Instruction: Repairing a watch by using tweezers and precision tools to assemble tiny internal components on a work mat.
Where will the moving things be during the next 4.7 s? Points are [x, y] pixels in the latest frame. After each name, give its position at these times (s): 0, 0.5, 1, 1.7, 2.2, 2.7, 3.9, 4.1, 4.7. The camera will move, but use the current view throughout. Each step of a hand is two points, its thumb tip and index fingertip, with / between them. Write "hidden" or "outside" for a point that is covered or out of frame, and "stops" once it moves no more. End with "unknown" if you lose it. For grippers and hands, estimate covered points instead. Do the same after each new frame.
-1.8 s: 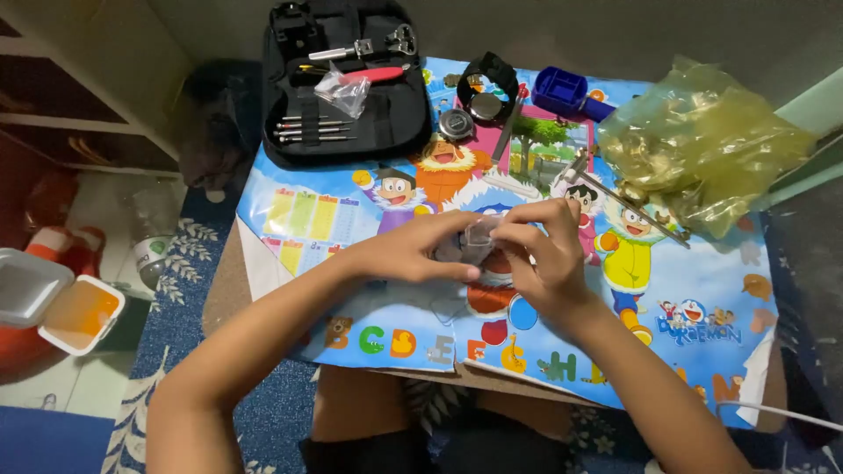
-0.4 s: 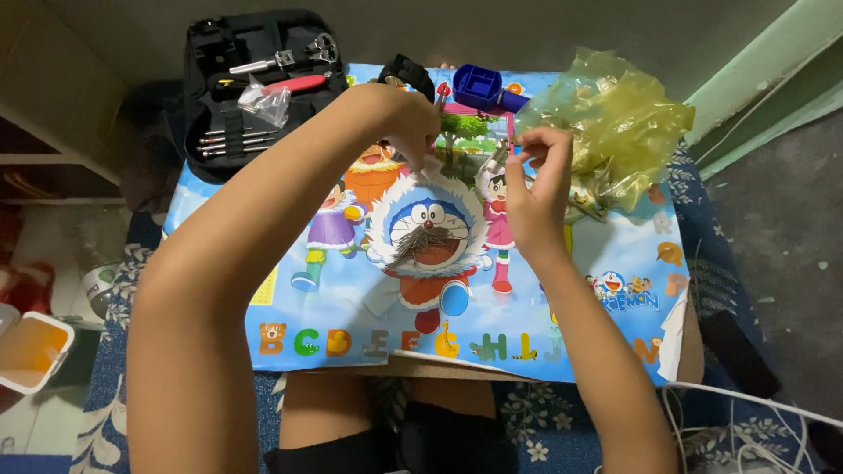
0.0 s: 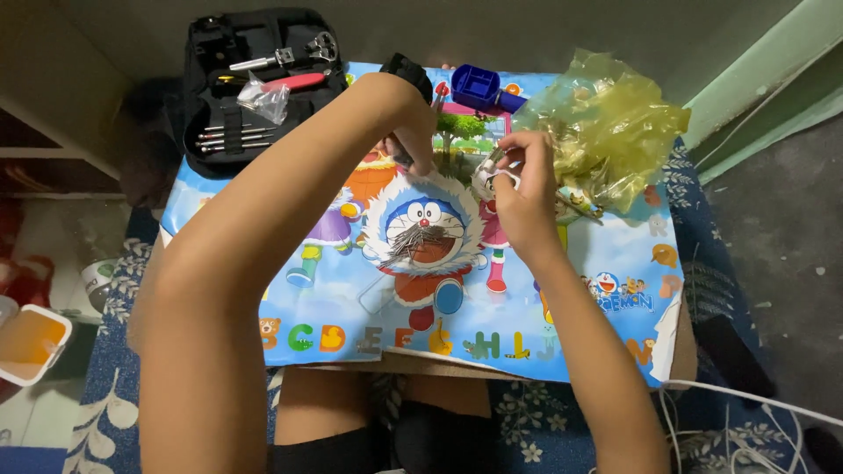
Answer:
small clear plastic container: [419, 166] [428, 156] [423, 134] [336, 136] [358, 164] [346, 173] [362, 198] [359, 195] [374, 219]
bunch of small black watch parts: hidden [431, 174] [428, 174] [415, 177] [408, 178] [395, 179] stops
pile of thin metal pins: [418, 240] [418, 240] [418, 240] [418, 240] [418, 240] [395, 246] [270, 259] stops
left hand: [410, 172]/[390, 156] [421, 165]/[399, 153] [419, 140]/[415, 127] [346, 167]/[336, 97] [371, 176]/[376, 157] [365, 181]/[357, 151] [380, 221]/[375, 170] [375, 221]/[371, 168] [387, 233]/[387, 185]
right hand: [502, 177]/[500, 145] [497, 188]/[482, 155] [476, 194]/[463, 167] [388, 213]/[386, 210] [425, 177]/[423, 173] [392, 264]/[391, 220] [394, 228]/[393, 225] [402, 214]/[397, 212] [398, 203]/[395, 202]

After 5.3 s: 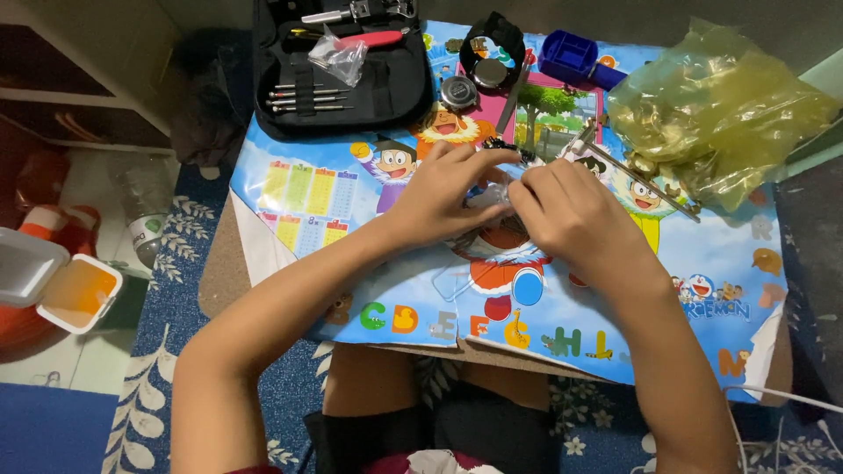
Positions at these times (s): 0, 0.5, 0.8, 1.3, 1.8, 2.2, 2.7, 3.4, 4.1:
small clear plastic container: [490, 195] [486, 197] [492, 196] [500, 180] [468, 154] [444, 132] [450, 124] stops
metal tweezers: [514, 95] [514, 95] [514, 95] [514, 95] [514, 95] [516, 102] [527, 110] [453, 230] [438, 220]
left hand: [508, 206]/[518, 155] [511, 209]/[517, 154] [507, 208]/[518, 153] [511, 200]/[517, 162] [484, 167]/[465, 154] [470, 147]/[440, 119] [463, 140]/[452, 82] [462, 132]/[440, 95] [463, 131]/[433, 91]
right hand: [526, 172]/[524, 185] [511, 184]/[505, 189] [521, 190]/[502, 193] [547, 175]/[533, 158] [569, 98]/[555, 90] [511, 80]/[521, 101] [515, 108]/[531, 105] [443, 232]/[445, 234] [436, 221]/[440, 224]

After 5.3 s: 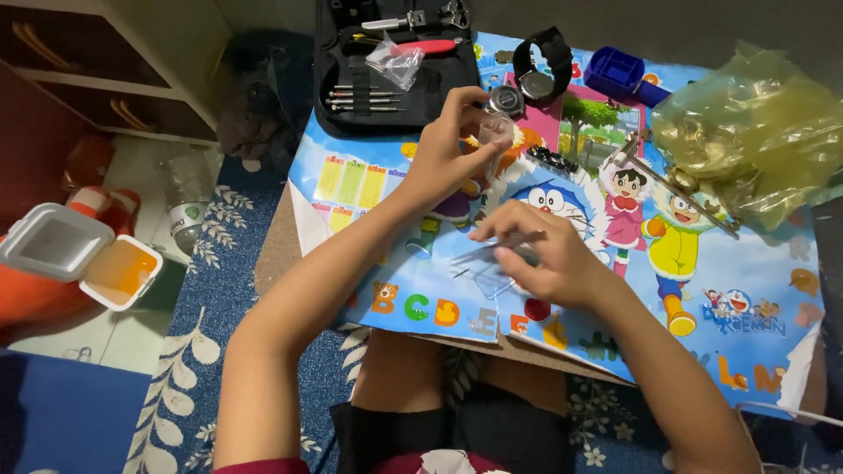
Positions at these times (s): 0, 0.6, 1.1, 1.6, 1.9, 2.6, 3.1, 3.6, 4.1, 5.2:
small clear plastic container: [494, 132] [497, 132] [495, 134] [496, 136] [499, 139] [508, 175] [508, 170] stops
metal tweezers: [501, 245] [506, 223] [511, 248] [502, 263] [534, 237] [600, 180] [534, 242] [519, 263] [546, 265] [615, 239]
clear rectangular plastic lid: [494, 280] [494, 280] [494, 280] [494, 280] [494, 280] [494, 280] [494, 280] [494, 280] [494, 280] [564, 277]
left hand: [508, 143]/[488, 98] [507, 151]/[492, 102] [507, 154]/[489, 107] [508, 156]/[493, 106] [508, 164]/[496, 112] [521, 196]/[523, 154] [516, 189]/[519, 145] [519, 194]/[520, 141] [515, 195]/[518, 143] [517, 189]/[522, 137]
right hand: [496, 251]/[503, 253] [504, 232]/[504, 228] [503, 265]/[488, 250] [493, 276]/[484, 264] [508, 256]/[494, 222] [566, 181]/[566, 152] [518, 271]/[503, 253] [511, 286]/[498, 267] [523, 286]/[510, 278] [575, 262]/[559, 245]

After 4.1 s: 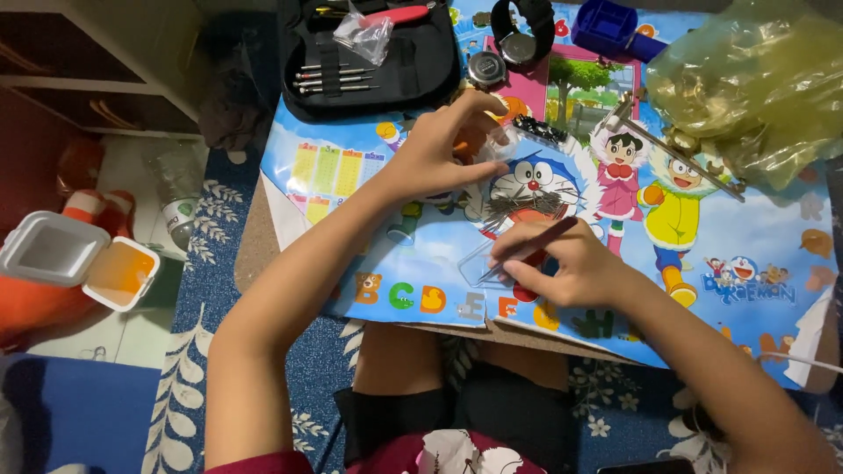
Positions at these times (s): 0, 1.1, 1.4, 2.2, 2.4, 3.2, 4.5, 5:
metal tweezers: [533, 245] [603, 213] [605, 214] [608, 216] [606, 212] [599, 210] [610, 211] [594, 210]
clear rectangular plastic lid: [479, 266] [554, 256] hidden hidden hidden hidden hidden hidden
left hand: [501, 172]/[501, 115] [502, 165]/[504, 108] [502, 165]/[505, 111] [500, 170]/[508, 116] [502, 172]/[509, 118] [502, 173]/[510, 122] [498, 171]/[504, 102] [495, 165]/[496, 90]
right hand: [512, 267]/[498, 259] [566, 239]/[548, 222] [585, 236]/[567, 226] [583, 230]/[561, 228] [582, 224]/[560, 222] [574, 221]/[555, 221] [574, 217]/[558, 216] [576, 222]/[558, 226]

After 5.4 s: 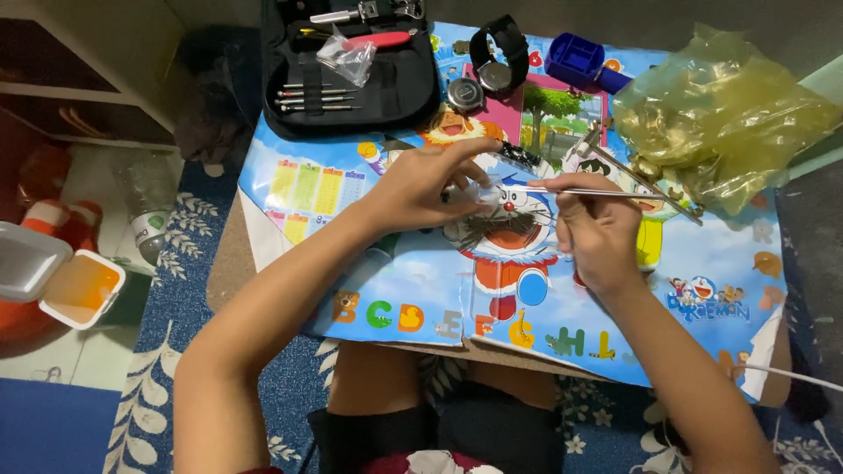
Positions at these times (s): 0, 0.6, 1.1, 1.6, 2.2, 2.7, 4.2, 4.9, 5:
small clear plastic container: [479, 195] [477, 176] [480, 179] [476, 194] [470, 170] [468, 164] [465, 190] [476, 177] [481, 177]
metal tweezers: [590, 192] [577, 184] [577, 176] [567, 184] [532, 223] [520, 218] [517, 250] [534, 240] [573, 231]
left hand: [479, 204]/[497, 141] [478, 192]/[476, 116] [481, 195]/[474, 112] [478, 206]/[482, 123] [481, 183]/[459, 97] [482, 179]/[453, 92] [477, 202]/[495, 135] [485, 190]/[489, 125] [486, 195]/[491, 125]
right hand: [565, 186]/[546, 185] [558, 196]/[543, 185] [552, 175]/[539, 171] [550, 180]/[529, 177] [508, 225]/[496, 215] [499, 218]/[493, 208] [489, 244]/[485, 239] [507, 236]/[499, 233] [541, 220]/[527, 220]

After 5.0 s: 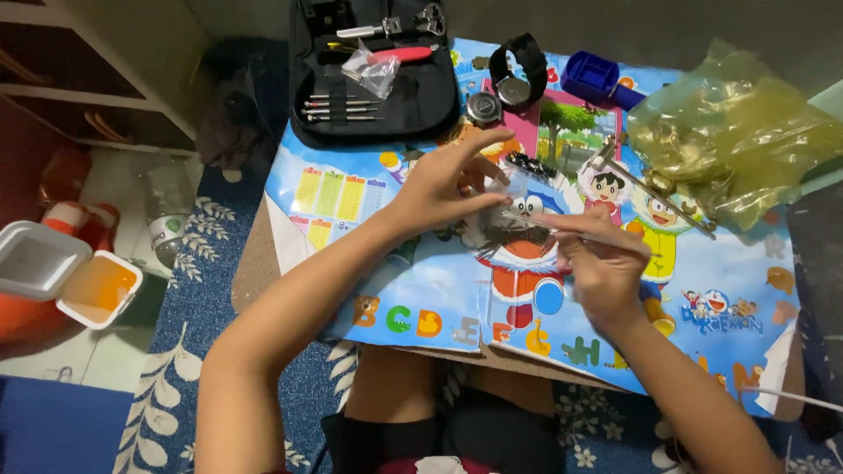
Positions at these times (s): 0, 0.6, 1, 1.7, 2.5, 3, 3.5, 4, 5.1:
small clear plastic container: [501, 183] [497, 188] [497, 190] [497, 201] [502, 203] [489, 150] [492, 154] stops
metal tweezers: [590, 237] [611, 209] [569, 239] [615, 206] [591, 229] [596, 216] [606, 217] [626, 222] [626, 222]
left hand: [504, 201]/[513, 133] [501, 200]/[513, 140] [500, 202]/[513, 141] [499, 206]/[518, 153] [498, 204]/[517, 151] [488, 166]/[481, 120] [489, 170]/[486, 125] stops
right hand: [558, 226]/[545, 225] [578, 204]/[568, 198] [538, 238]/[532, 240] [582, 204]/[572, 202] [551, 238]/[542, 233] [599, 216]/[603, 228] [593, 222]/[592, 203] [518, 247]/[530, 230] [519, 242]/[525, 219]

